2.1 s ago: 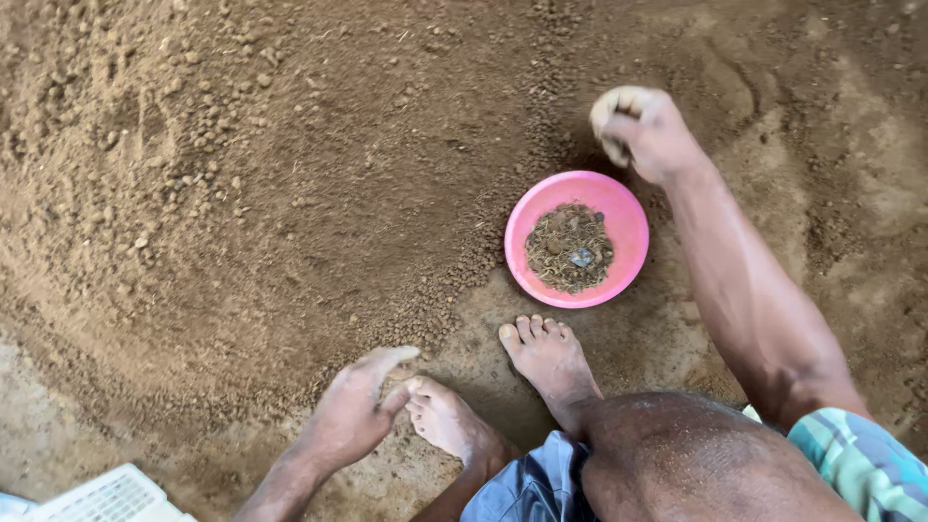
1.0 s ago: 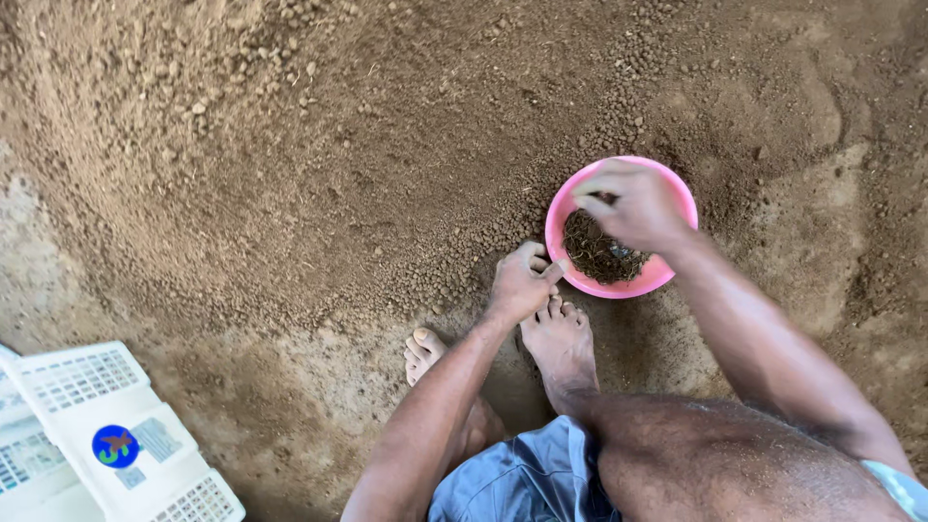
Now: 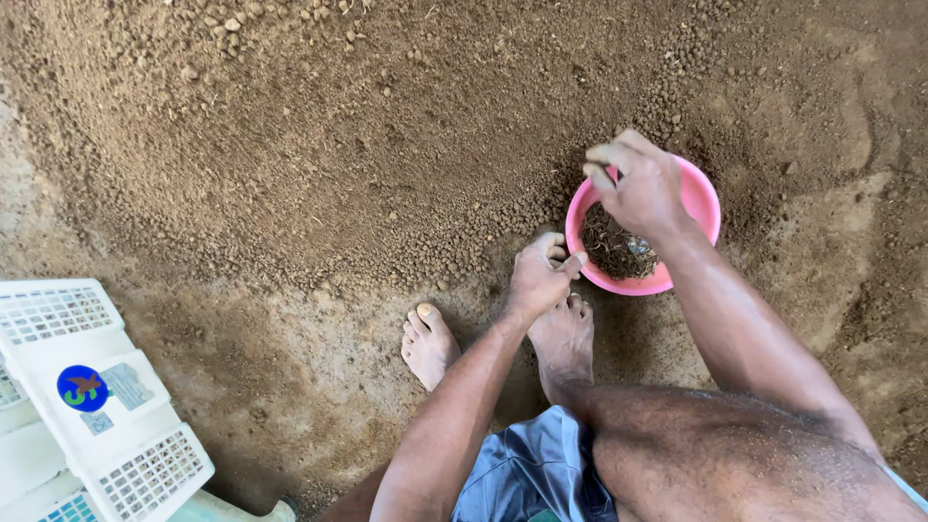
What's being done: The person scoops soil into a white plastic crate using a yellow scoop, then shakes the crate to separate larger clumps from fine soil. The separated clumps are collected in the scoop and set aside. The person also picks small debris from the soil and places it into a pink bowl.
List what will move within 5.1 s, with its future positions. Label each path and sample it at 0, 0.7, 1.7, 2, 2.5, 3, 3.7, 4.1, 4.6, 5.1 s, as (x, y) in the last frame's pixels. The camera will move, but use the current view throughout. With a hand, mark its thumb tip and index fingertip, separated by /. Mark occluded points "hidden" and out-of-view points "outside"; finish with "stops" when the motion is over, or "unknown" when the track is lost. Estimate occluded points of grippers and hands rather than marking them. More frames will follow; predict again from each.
pink plastic bowl: (642, 223) (643, 222) (635, 227) (632, 236) (633, 229) (631, 250) (628, 215) stops
left hand: (584, 257)/(576, 248) (585, 257)/(575, 247) (578, 260)/(579, 244) (575, 265)/(578, 250) (567, 260)/(571, 242) (568, 267)/(575, 253) (560, 244)/(562, 224) stops
right hand: (591, 169)/(592, 158) (581, 188)/(581, 182) (636, 149)/(637, 143) (621, 145)/(623, 139) (660, 199)/(650, 191) (620, 147)/(622, 145) (682, 119)/(679, 112) (678, 72)/(680, 59) (695, 75)/(701, 75) (672, 63)/(675, 60)

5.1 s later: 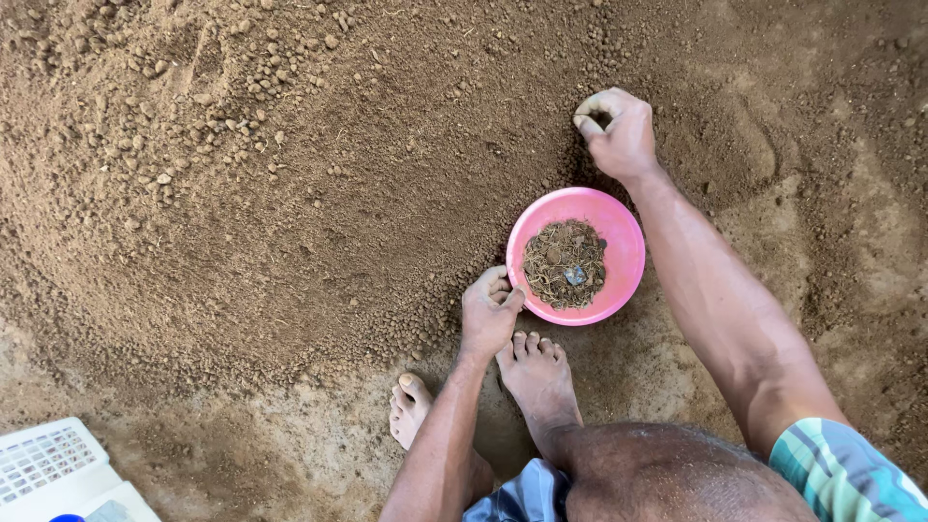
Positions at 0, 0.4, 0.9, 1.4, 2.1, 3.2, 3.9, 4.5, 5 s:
pink plastic bowl: (576, 257) (577, 240) (580, 227) (584, 224) stops
left hand: (521, 289)/(521, 271) (525, 278)/(522, 259) (530, 265)/(526, 246) (528, 263)/(525, 244) (530, 259)/(528, 245) stops
right hand: (581, 117)/(582, 114) (607, 209)/(596, 203) (577, 115)/(582, 106) (618, 167)/(615, 164) (573, 72)/(577, 66) (615, 162)/(605, 158) (576, 30)/(576, 25) (617, 26)/(619, 17) (624, 51)/(625, 52)

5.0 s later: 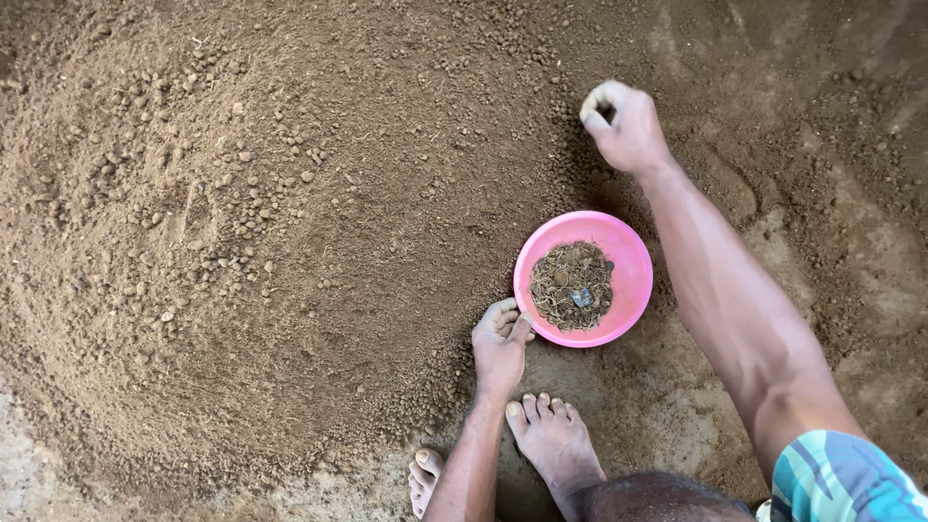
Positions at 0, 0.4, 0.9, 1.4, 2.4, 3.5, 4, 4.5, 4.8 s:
pink plastic bowl: (583, 278) (582, 279) (584, 278) (576, 291) (561, 303) (549, 297) (547, 290) (539, 285) (535, 285)
left hand: (528, 315)/(524, 302) (527, 314)/(524, 302) (535, 318)/(527, 301) (535, 333)/(527, 316) (524, 347)/(515, 329) (512, 348)/(501, 331) (511, 344)/(500, 327) (503, 343)/(492, 326) (500, 341)/(489, 325)
right hand: (587, 117)/(588, 117) (641, 133)/(628, 128) (629, 87)/(629, 90) (502, 198)/(501, 189) (477, 181)/(478, 179) (449, 135)/(451, 134) (446, 135)/(442, 123) (509, 207)/(505, 209) (490, 160)/(486, 156)

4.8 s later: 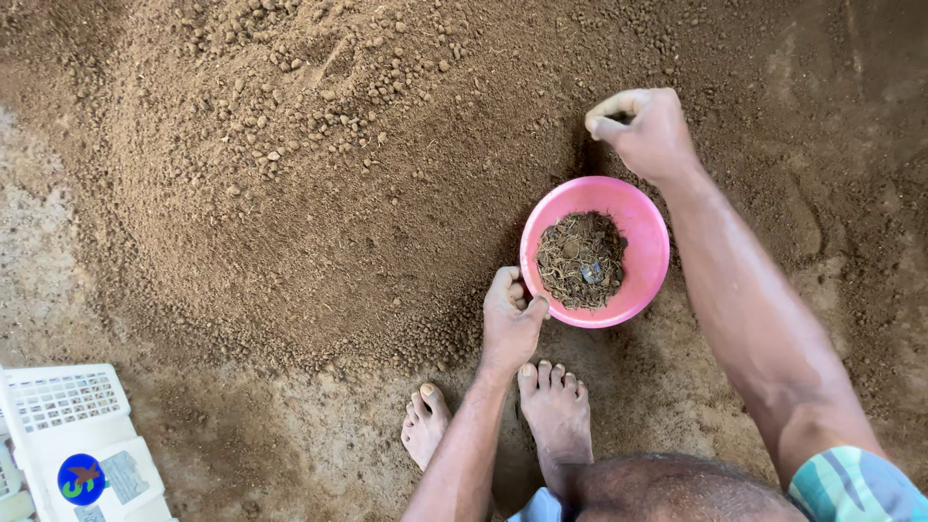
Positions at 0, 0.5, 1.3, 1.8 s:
pink plastic bowl: (594, 252) (590, 249) (589, 257) (589, 279)
left hand: (543, 296)/(538, 278) (542, 296)/(535, 278) (539, 304)/(532, 286) (544, 317)/(538, 299)
right hand: (592, 122)/(589, 118) (586, 128)/(583, 123) (576, 130)/(577, 131) (562, 170)/(564, 164)

